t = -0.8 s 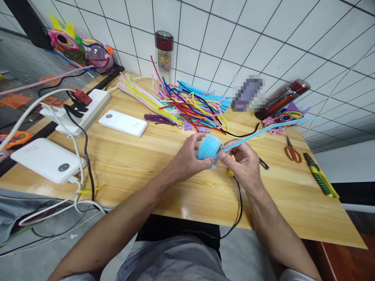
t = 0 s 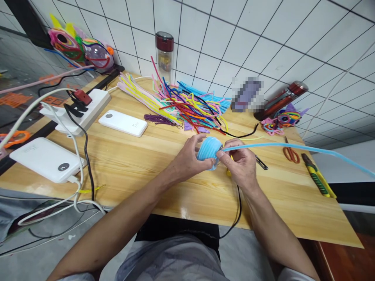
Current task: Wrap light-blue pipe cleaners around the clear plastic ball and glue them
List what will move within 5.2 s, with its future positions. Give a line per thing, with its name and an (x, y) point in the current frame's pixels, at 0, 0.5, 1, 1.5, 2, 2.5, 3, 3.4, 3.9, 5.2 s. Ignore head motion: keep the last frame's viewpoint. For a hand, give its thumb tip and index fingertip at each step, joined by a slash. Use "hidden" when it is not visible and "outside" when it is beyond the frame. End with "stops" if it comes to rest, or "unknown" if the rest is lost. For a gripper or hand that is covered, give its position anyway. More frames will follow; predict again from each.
long light-blue pipe cleaner: (293, 146) (293, 150) (279, 139) (288, 143) (255, 128) (245, 131) (232, 134) (238, 136) (238, 137) (235, 136)
right hand: (216, 152)/(221, 153) (216, 152)/(221, 153) (217, 152)/(219, 151) (216, 151)/(219, 153) (214, 151)/(222, 152) (222, 147)/(230, 145) (219, 150)/(218, 151) (218, 151)/(219, 153) stops

